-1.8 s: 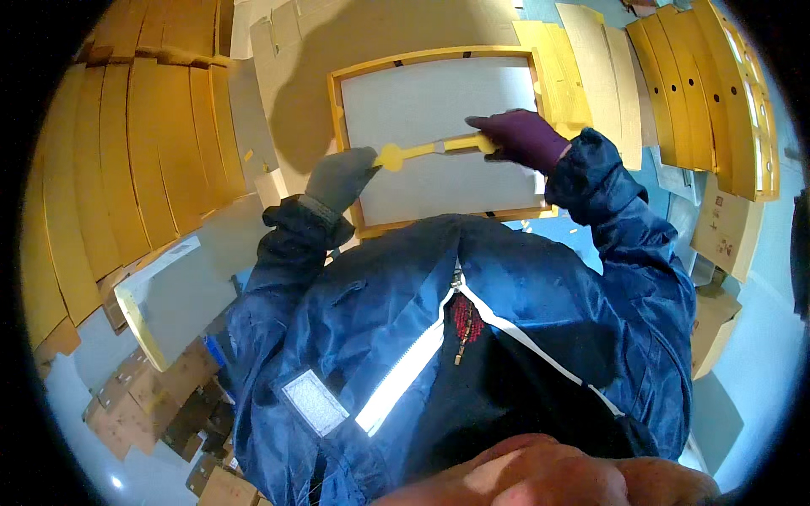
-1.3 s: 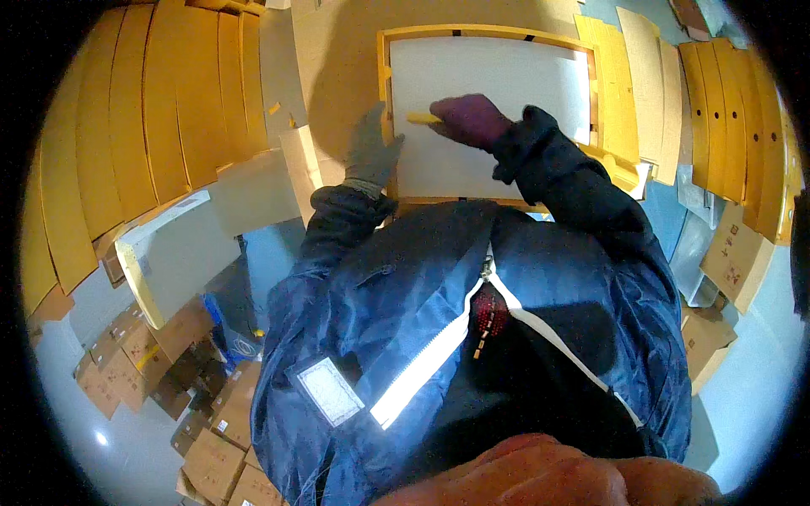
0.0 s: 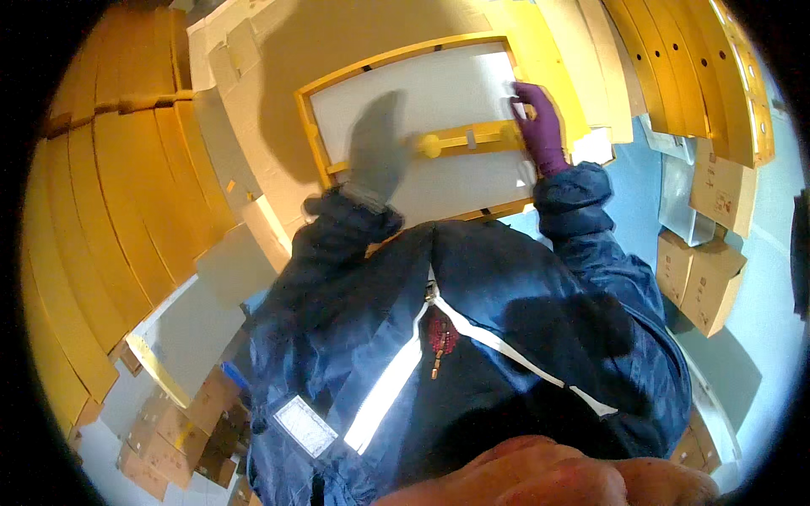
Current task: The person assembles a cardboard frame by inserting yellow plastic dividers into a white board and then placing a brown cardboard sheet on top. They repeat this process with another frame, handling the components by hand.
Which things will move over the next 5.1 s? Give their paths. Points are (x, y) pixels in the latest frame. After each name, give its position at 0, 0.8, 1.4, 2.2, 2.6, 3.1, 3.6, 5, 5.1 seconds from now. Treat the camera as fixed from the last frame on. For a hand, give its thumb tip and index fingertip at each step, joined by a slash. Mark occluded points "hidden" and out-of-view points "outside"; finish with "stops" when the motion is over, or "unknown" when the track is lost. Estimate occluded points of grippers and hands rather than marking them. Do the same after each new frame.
yellow cardboard tray with white base: (415, 137) (424, 123) (433, 122) (439, 117) (439, 117) (439, 117) (439, 117) (409, 137) (407, 138)
yellow cardboard divider strip: (437, 145) (423, 143) (418, 137) stops
yellow cardboard divider strip: hidden hidden hidden (542, 79) (537, 69) (547, 79) (566, 93) (531, 105) (528, 108)
yellow cardboard divider strip: hidden hidden hidden hidden hidden (557, 82) (583, 95) (532, 108) (529, 111)
left hand: (418, 134)/(399, 93) (494, 120)/(491, 116) (500, 119)/(494, 117) (530, 122)/(525, 108) (545, 130)/(533, 111) (557, 112)/(538, 98) (566, 65)/(569, 71) (314, 97)/(295, 92) (295, 111)/(275, 109)
right hand: (506, 100)/(512, 86) (515, 163)/(524, 138) (514, 166)/(523, 141) (569, 126)/(580, 115) (549, 119)/(565, 108) (563, 112)/(565, 106) (572, 133)/(563, 133) (539, 166)/(534, 155) (537, 175)/(533, 163)

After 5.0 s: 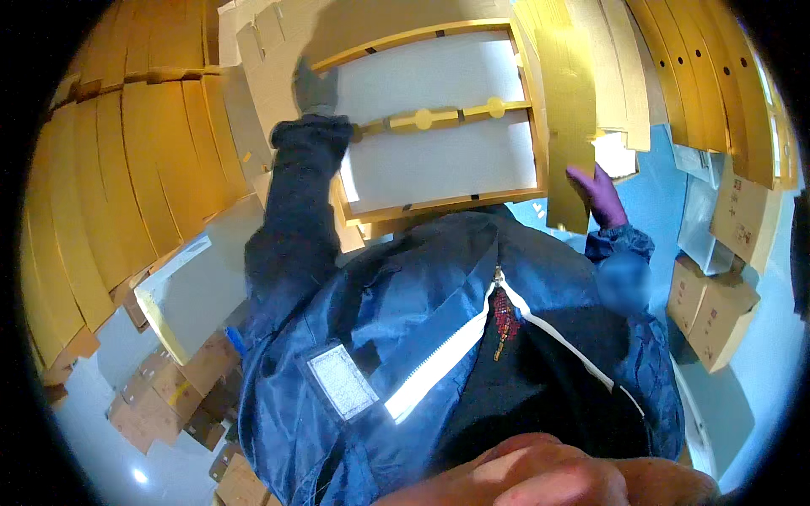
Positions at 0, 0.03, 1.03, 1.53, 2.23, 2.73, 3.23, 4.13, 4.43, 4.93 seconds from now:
yellow cardboard tray with white base: (437, 120) (436, 121) (436, 98) (437, 97) (442, 104) stops
yellow cardboard divider strip: (566, 101) (563, 104) (448, 25) (456, 17) (427, 59) (461, 122) (512, 85) (470, 70) (467, 116) (451, 120)
yellow cardboard divider strip: (566, 104) (562, 106) (447, 29) (458, 18) (464, 36) stops
left hand: (341, 71)/(322, 65) (322, 83)/(303, 80) (397, 188)/(405, 192) (378, 185)/(385, 185) (427, 97)/(435, 90) (413, 103)/(445, 84) (432, 130)/(437, 101) (425, 65)/(424, 48) (402, 107)/(372, 76) (377, 153)/(367, 141)
right hand: (567, 167)/(565, 155) (564, 176)/(562, 163) (473, 47)/(457, 12) (488, 39)/outside (458, 103)/(473, 50) (485, 178)/(451, 111) (560, 31)/(539, 13) (471, 111)/(499, 37) (471, 132)/(465, 103) (493, 140)/(484, 95)

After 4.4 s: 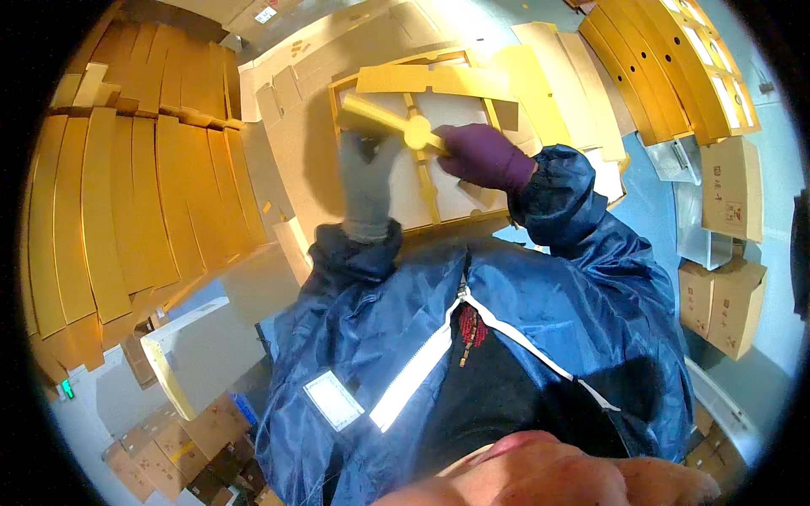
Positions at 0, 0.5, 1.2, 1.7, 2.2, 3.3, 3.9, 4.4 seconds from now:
yellow cardboard tray with white base: (420, 142) (420, 142) (420, 142) (420, 142) (420, 142) (438, 145) (442, 161) (442, 161)
yellow cardboard divider strip: (437, 142) (422, 153) (427, 171) (417, 165) (416, 190) (380, 161) (412, 168) (423, 166)
left hand: (385, 135)/(362, 116) (370, 185)/(361, 177) (365, 194)/(358, 185) (360, 205)/(353, 197) (383, 223)/(380, 221) (382, 196)/(369, 194) (462, 183)/(449, 184) (458, 187)/(449, 187)
right hand: (443, 157)/(436, 136) (462, 162)/(449, 125) (465, 162)/(463, 151) (498, 161)/(488, 138) (447, 205)/(419, 173) (390, 180)/(387, 164) (467, 173)/(469, 163) (467, 171)/(469, 164)

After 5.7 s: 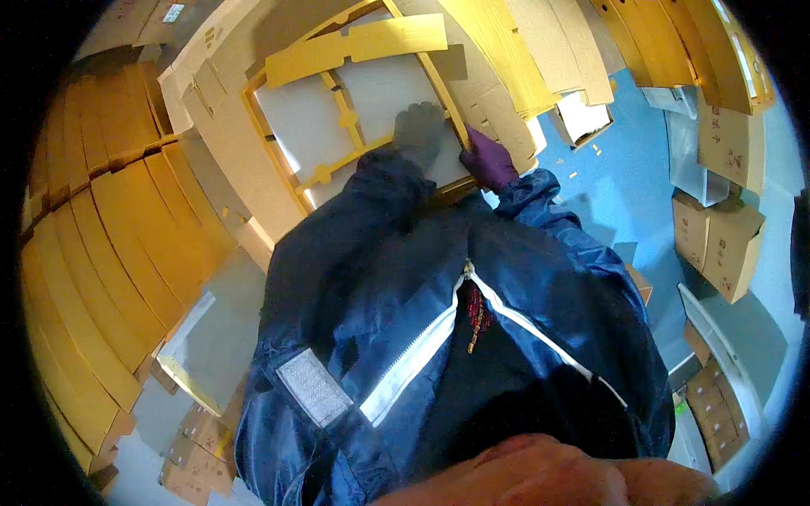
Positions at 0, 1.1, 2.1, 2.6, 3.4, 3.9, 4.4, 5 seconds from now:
yellow cardboard tray with white base: (361, 114) (346, 128) stops
yellow cardboard divider strip: (371, 148) (354, 164) stops
yellow cardboard divider strip: (348, 46) (328, 61) (388, 54) (370, 70) (356, 123) (334, 137) (336, 103) (333, 98)
left hand: (436, 127)/(435, 119) (357, 106)/(346, 103) (382, 109)/(383, 92) (315, 57)/(326, 35) (307, 158)/(293, 137) (290, 177)/(284, 172) (292, 151)/(294, 144) (282, 151)/(280, 155)
right hand: (463, 157)/(466, 129) (362, 64)/(362, 47) outside (364, 22)/(342, 29) (369, 129)/(348, 114) (380, 112)/(372, 104) (300, 139)/(284, 121) (294, 128)/(296, 125)

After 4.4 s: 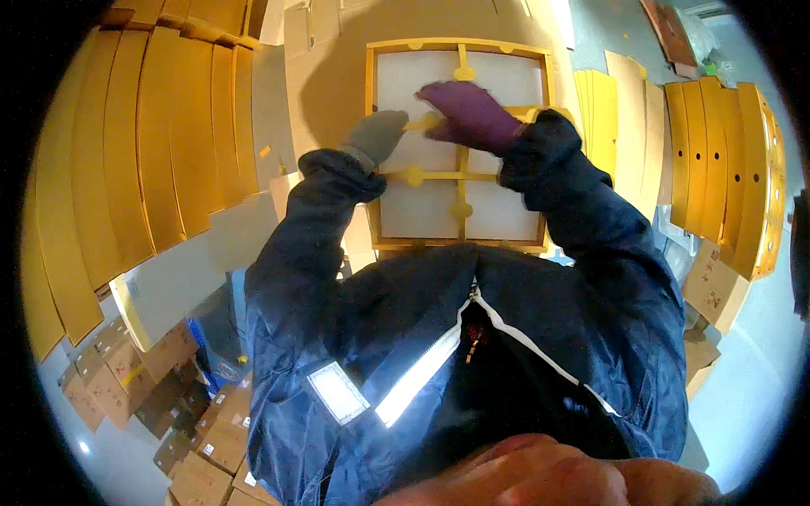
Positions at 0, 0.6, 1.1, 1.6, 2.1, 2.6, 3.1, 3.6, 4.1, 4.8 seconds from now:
yellow cardboard tray with white base: (462, 143) (466, 142) (471, 145) (461, 147) (461, 147) (461, 147) (452, 147) (450, 150) (447, 161) (439, 165)
yellow cardboard divider strip: (459, 176) (459, 176) (459, 176) (459, 176) (459, 176) (459, 176) (459, 176) (459, 176) (457, 192) (437, 198)
yellow cardboard divider strip: (481, 118) (472, 108) (471, 104) (465, 115) (467, 116) (468, 116) (453, 122) (443, 126) stops
left hand: (403, 128)/(405, 121) (386, 120)/(376, 121) (388, 123)/(375, 118) (476, 131)/(463, 130) (470, 136)/(456, 131) (486, 129)/(468, 112) (515, 133)/(513, 128) (513, 135)/(510, 130) (507, 187)/(513, 167) (498, 204)/(501, 193)
right hand: (438, 129)/(431, 102) (414, 107)/(415, 105) (413, 113)/(407, 95) (490, 124)/(496, 117) (493, 125)/(496, 122) (528, 138)/(542, 104) (529, 172)/(542, 152) (520, 174)/(533, 155) (533, 189)/(533, 175) (516, 195)/(517, 177)

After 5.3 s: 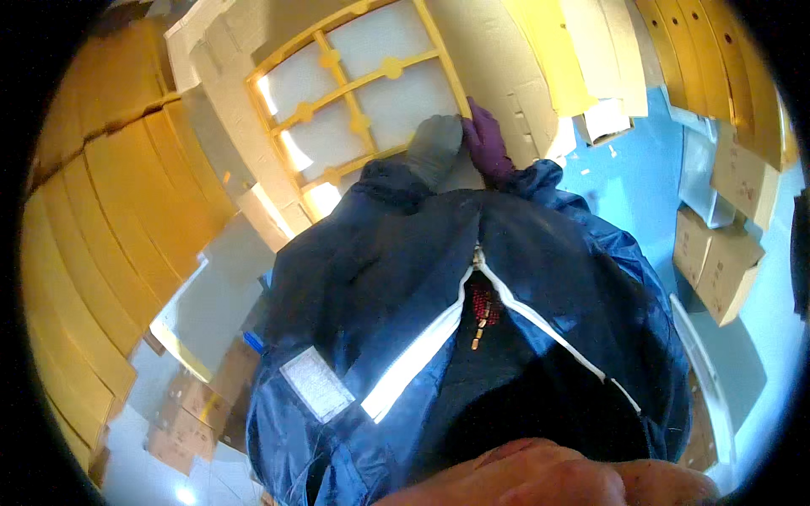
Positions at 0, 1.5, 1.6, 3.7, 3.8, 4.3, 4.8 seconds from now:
yellow cardboard tray with white base: (363, 126) (371, 117) (366, 122) (345, 153) (348, 151) (360, 165) (605, 45)
yellow cardboard divider strip: (380, 156) (338, 200) stops
left hand: (459, 139)/(458, 123) (308, 157)/(274, 151) (322, 156)/(292, 144) unknown
right hand: (461, 121)/(465, 99) (384, 78)/(398, 38) (380, 96)/(395, 76) (468, 168)/(483, 133) (470, 169)/(484, 135) (482, 182)/(492, 145) (722, 193)/(724, 142)

